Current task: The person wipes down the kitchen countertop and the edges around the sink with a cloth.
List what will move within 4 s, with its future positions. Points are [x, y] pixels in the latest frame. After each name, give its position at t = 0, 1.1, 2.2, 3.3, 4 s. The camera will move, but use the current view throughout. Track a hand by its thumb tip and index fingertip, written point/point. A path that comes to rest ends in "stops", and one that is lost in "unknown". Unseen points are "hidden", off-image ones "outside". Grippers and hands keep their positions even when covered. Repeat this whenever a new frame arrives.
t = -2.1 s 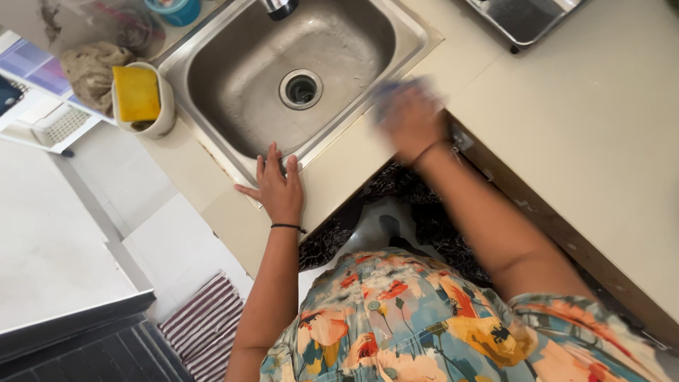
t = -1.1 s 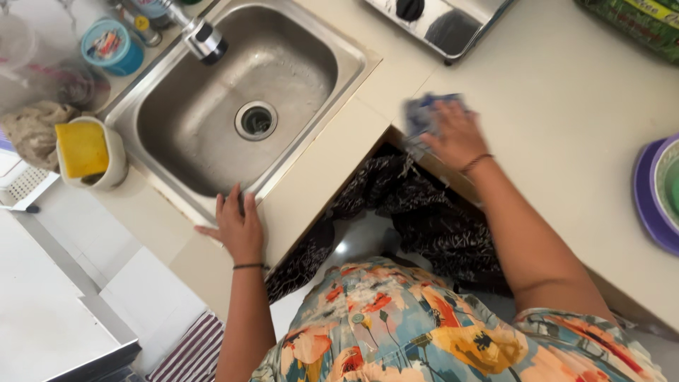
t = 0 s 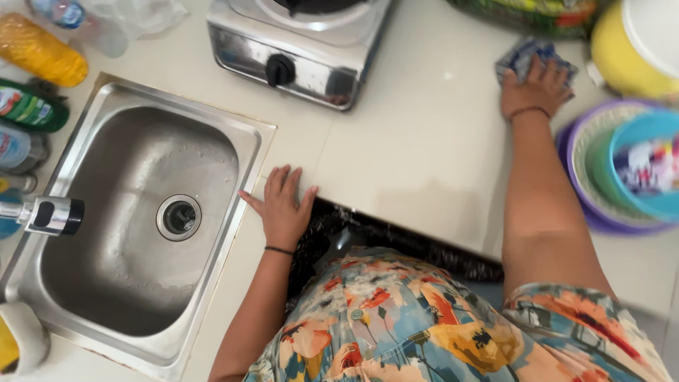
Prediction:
blue and grey striped cloth: [535, 68] [533, 234] [525, 116] [570, 62] [569, 66]
left hand: [316, 189]/[299, 171] [315, 190]/[299, 173] [546, 128]/[555, 96] [601, 88]/[610, 64] [599, 91]/[614, 67]
right hand: [506, 72]/[535, 56] [500, 242]/[525, 222] [563, 225]/[602, 206] [570, 221]/[586, 205] [574, 222]/[583, 209]

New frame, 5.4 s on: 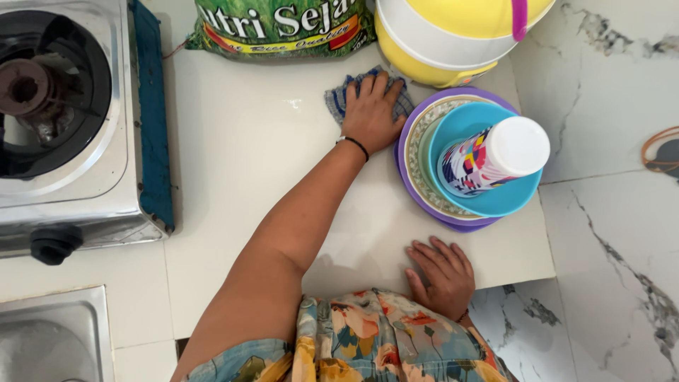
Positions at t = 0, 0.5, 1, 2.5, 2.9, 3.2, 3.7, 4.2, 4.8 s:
blue and grey striped cloth: [367, 99] [356, 121] [261, 120] [314, 149] [246, 102] [294, 88] [238, 84] [358, 131] [241, 147]
left hand: [404, 117]/[398, 80] [384, 141]/[387, 105] [291, 127]/[277, 95] [351, 173]/[342, 133] [289, 107]/[268, 75] [328, 94]/[310, 62] [281, 85]/[258, 53] [395, 153]/[390, 114] [279, 146]/[250, 115]
right hand: [408, 266]/[411, 250] [408, 267]/[411, 251] [412, 261]/[414, 246] [420, 256]/[423, 243] [418, 258]/[419, 244] [415, 261]/[416, 245] [416, 255]/[419, 240] [422, 257]/[423, 243] [426, 260]/[428, 247]

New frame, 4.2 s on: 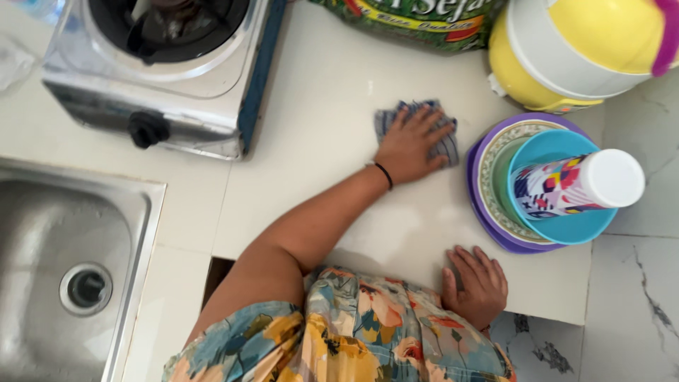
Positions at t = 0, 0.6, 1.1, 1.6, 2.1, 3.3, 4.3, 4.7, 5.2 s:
blue and grey striped cloth: [416, 133] [307, 117] [294, 206] [231, 220] [238, 226] [510, 244] [317, 102] [316, 99] [219, 189]
left hand: [445, 162]/[450, 125] [342, 125]/[324, 91] [330, 227]/[323, 190] [262, 225]/[249, 197] [197, 246]/[188, 220] [238, 262]/[214, 232] [235, 262]/[213, 233] [237, 257]/[214, 230] [151, 341]/[129, 325]
right hand: [448, 265]/[452, 252] [452, 269]/[455, 258] [461, 273]/[458, 267] [426, 253]/[425, 245] [213, 255]/[216, 218] [483, 240]/[507, 230] [311, 127]/[312, 90] [293, 122]/[304, 88] [200, 216]/[194, 183]

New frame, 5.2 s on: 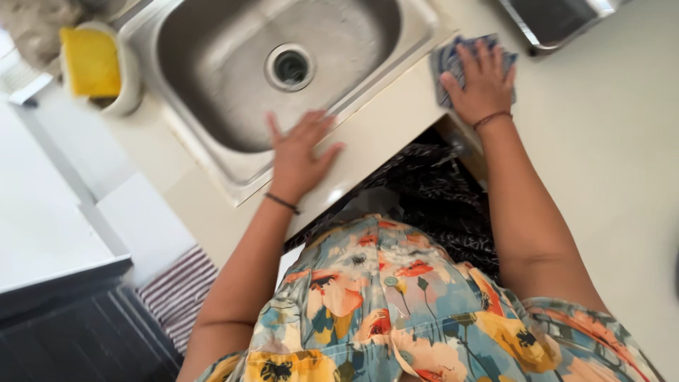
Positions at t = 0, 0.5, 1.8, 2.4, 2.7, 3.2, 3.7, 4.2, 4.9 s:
blue and grey striped cloth: [473, 71] [288, 175] outside [377, 9] [340, 91] [145, 182] [189, 218] [182, 202] [200, 188]
left hand: [339, 147]/[332, 120] [236, 168]/[224, 148] [284, 176]/[259, 160] [184, 221]/[155, 198] [139, 247]/[116, 211] [136, 262]/[103, 220] [145, 256]/[113, 215] [153, 249]/[116, 214] [170, 240]/[125, 208]
right hand: [437, 81]/[453, 48] [290, 216]/[267, 182] outside [361, 26]/outside [322, 118]/[325, 79] [148, 211]/[125, 181] [190, 260]/[161, 231] [184, 239]/[159, 207] [199, 222]/[178, 186]

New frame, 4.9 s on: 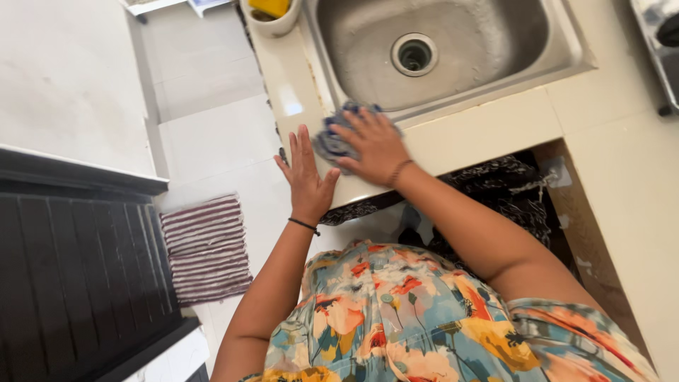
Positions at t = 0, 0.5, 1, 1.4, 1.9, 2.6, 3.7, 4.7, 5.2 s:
blue and grey striped cloth: [354, 135] [452, 110] [540, 88] [392, 161] [478, 101] [494, 86] [403, 143] [519, 86] [388, 139]
left hand: [340, 169]/[302, 129] [352, 167]/[342, 148] [350, 163]/[342, 145] [350, 163]/[344, 143] [352, 163]/[344, 145] [350, 158]/[342, 142] stops
right hand: [341, 164]/[336, 126] [431, 127]/[438, 95] [510, 97]/[538, 70] [385, 187]/[383, 152] [447, 115]/[459, 90] [464, 93]/[489, 68] [393, 177]/[392, 138] [489, 94]/[515, 65] [372, 171]/[370, 131]

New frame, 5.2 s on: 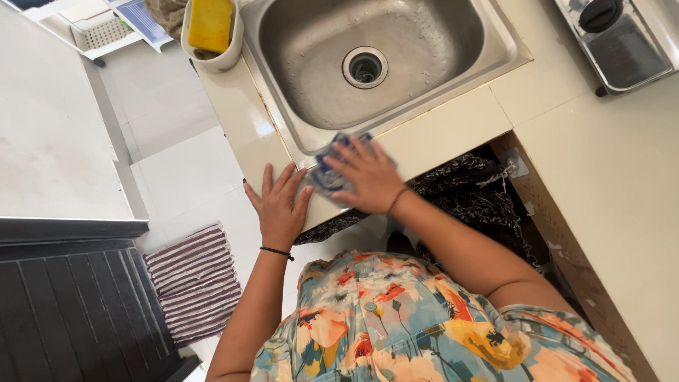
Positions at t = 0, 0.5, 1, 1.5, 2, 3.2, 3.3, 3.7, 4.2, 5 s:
blue and grey striped cloth: [348, 164] [447, 102] [443, 114] [364, 175] [492, 90] outside outside [509, 32] [366, 169] [493, 66]
left hand: [311, 187]/[304, 172] [313, 186]/[305, 171] [314, 186]/[308, 170] [316, 185]/[309, 169] [317, 175]/[298, 152] [340, 177]/[315, 163] [340, 175]/[316, 161] [338, 166]/[312, 145] [348, 163]/[327, 143] [342, 165]/[316, 147]
right hand: [336, 198]/[329, 159] [417, 120]/[440, 80] [420, 137]/[434, 97] [357, 204]/[353, 163] [468, 110]/[485, 74] outside outside [478, 55]/[492, 15] [354, 206]/[344, 171] [470, 94]/[468, 59]

